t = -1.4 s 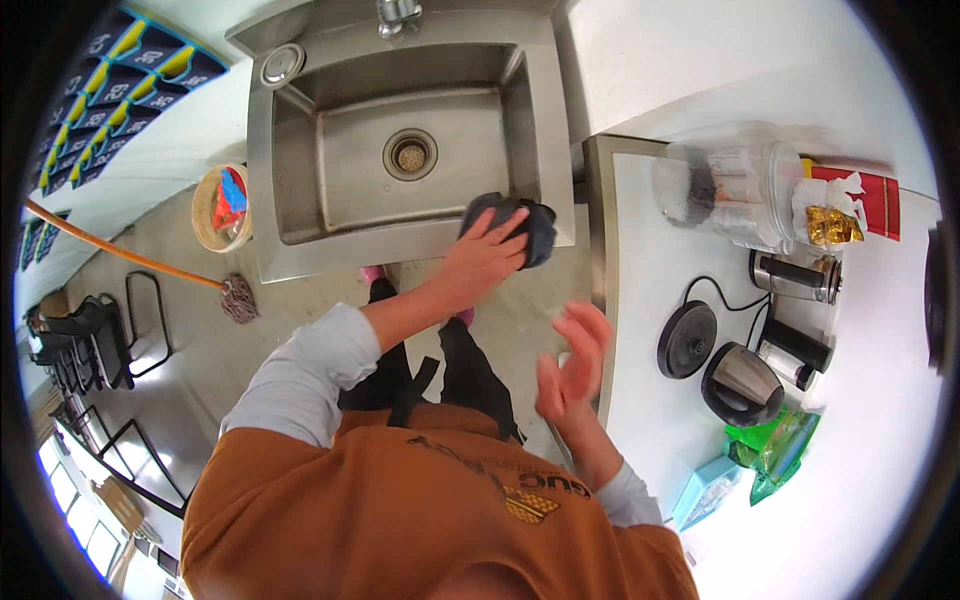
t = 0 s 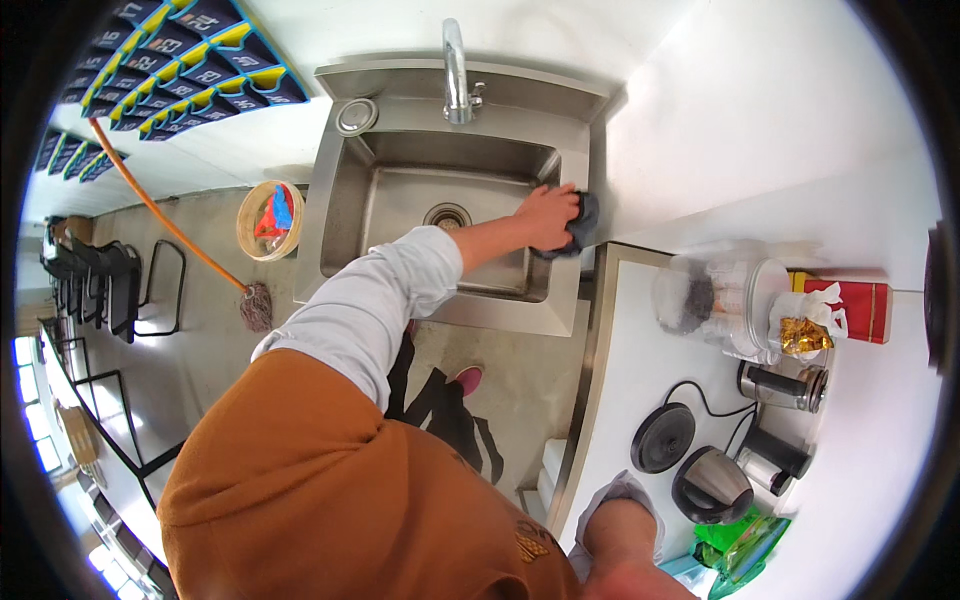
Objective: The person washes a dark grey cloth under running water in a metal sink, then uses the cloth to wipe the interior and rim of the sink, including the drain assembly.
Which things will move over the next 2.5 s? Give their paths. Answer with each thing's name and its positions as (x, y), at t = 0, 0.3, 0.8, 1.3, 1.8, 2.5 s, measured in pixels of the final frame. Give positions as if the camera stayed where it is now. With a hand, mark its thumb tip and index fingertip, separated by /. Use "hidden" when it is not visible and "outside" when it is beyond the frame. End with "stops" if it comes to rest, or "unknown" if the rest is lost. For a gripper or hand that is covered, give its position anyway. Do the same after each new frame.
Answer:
dark grey cloth: (576, 223) (526, 248) (370, 235) (326, 271) (291, 202) (353, 209)
left hand: (565, 238)/(565, 221) (524, 235)/(546, 226) (374, 271)/(363, 261) (250, 271)/(256, 238) (221, 214)/(239, 198) (330, 190)/(327, 182)

